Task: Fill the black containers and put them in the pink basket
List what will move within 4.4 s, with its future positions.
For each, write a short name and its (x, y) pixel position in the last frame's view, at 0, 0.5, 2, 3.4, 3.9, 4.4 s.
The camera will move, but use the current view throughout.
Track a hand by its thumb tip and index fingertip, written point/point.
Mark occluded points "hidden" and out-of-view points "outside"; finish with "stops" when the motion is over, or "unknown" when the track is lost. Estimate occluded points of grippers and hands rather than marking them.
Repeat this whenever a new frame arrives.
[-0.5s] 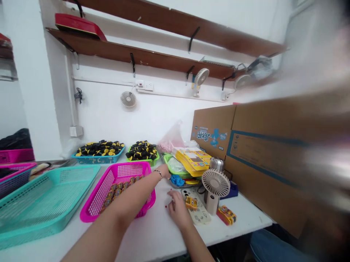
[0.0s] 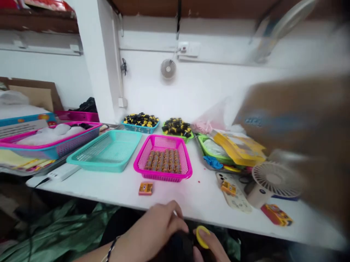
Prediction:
black container with yellow lid: hidden hidden (195, 235) (177, 228) (172, 236) (171, 247)
orange label sleeve: hidden hidden (183, 257) (176, 238) hidden hidden
left hand: (179, 220)/(180, 218) (141, 199)/(148, 198) (174, 258)/(181, 218) (186, 232)/(170, 189) outside/(192, 219) outside/(191, 215)

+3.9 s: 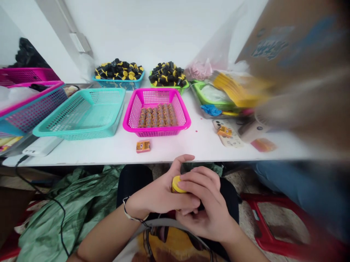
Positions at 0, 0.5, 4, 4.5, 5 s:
pink plastic basket: (156, 111) (156, 111) (112, 113) (89, 111) (89, 111)
empty teal basket: (83, 112) (83, 112) hidden hidden (11, 43)
black container with yellow lid: (179, 186) (182, 198) hidden hidden hidden
left hand: (202, 205)/(195, 161) (209, 236)/(195, 159) unknown
right hand: (186, 199)/(178, 185) (190, 207)/(179, 204) (129, 114)/(130, 113) (122, 126)/(123, 123) (138, 157)/(133, 139)

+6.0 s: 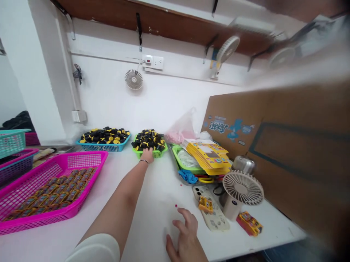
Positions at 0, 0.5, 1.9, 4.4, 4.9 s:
green basket of black containers: (147, 147) (149, 147) (152, 176) (157, 178) (157, 178)
right hand: (176, 235)/(172, 225) (175, 233)/(169, 222) (182, 206)/(189, 196) (158, 140)/(159, 138) (158, 144)/(159, 143)

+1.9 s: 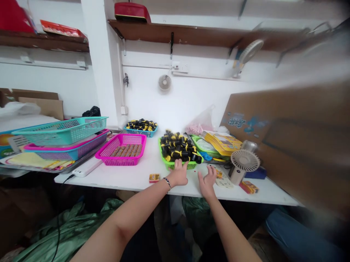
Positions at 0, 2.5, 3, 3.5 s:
left hand: (189, 177)/(187, 168) (165, 134)/(164, 134) (169, 144)/(169, 145) (168, 146)/(167, 147)
right hand: (200, 170)/(205, 165) (182, 130)/(183, 128) (180, 135)/(181, 134) unknown

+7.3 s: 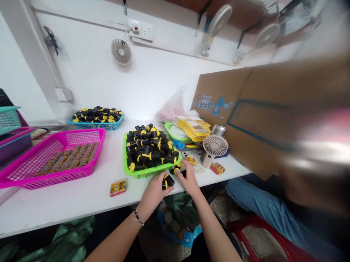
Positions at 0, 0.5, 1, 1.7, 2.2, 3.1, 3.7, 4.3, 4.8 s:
black container with yellow lid: (168, 182) (163, 184) (159, 191) (186, 218) (171, 210) (170, 204) (158, 210) (154, 209) (157, 210)
orange label sleeve: hidden hidden hidden (119, 188) (152, 214) (159, 211) (151, 212) (151, 212) (155, 215)
black container with yellow lid: (178, 171) (174, 178) stops
left hand: (171, 186)/(169, 174) (157, 189)/(157, 175) (112, 199)/(125, 190) (116, 198)/(122, 182) (159, 214)/(153, 214) (149, 209)/(162, 200) (162, 224)/(150, 199) (164, 217)/(158, 203) (163, 214)/(160, 194)
right hand: (177, 169)/(180, 161) (165, 186)/(166, 177) (161, 196)/(161, 187) (185, 222)/(184, 209) (174, 216)/(174, 200) (175, 204)/(176, 197) (164, 218)/(166, 215) (165, 217)/(161, 207) (156, 228)/(154, 201)

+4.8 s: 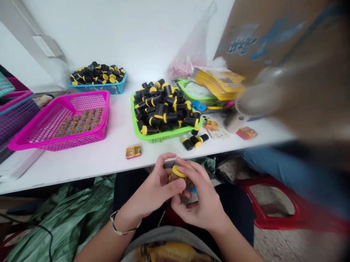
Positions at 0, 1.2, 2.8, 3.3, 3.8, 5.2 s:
pink plastic basket: (66, 120) (66, 120) (64, 128) (67, 137) stops
black container with yellow lid: (178, 177) (172, 201) (86, 157) hidden hidden hidden
black container with yellow lid: (188, 144) (188, 144) (188, 144) (188, 144) (188, 144) (200, 183)
left hand: (188, 183)/(180, 160) (188, 250)/(192, 172) (93, 155)/(96, 152) (87, 104)/(85, 102) (98, 94)/(94, 93) (153, 169)/(159, 170)
right hand: (177, 192)/(175, 169) (171, 220)/(173, 204) unknown

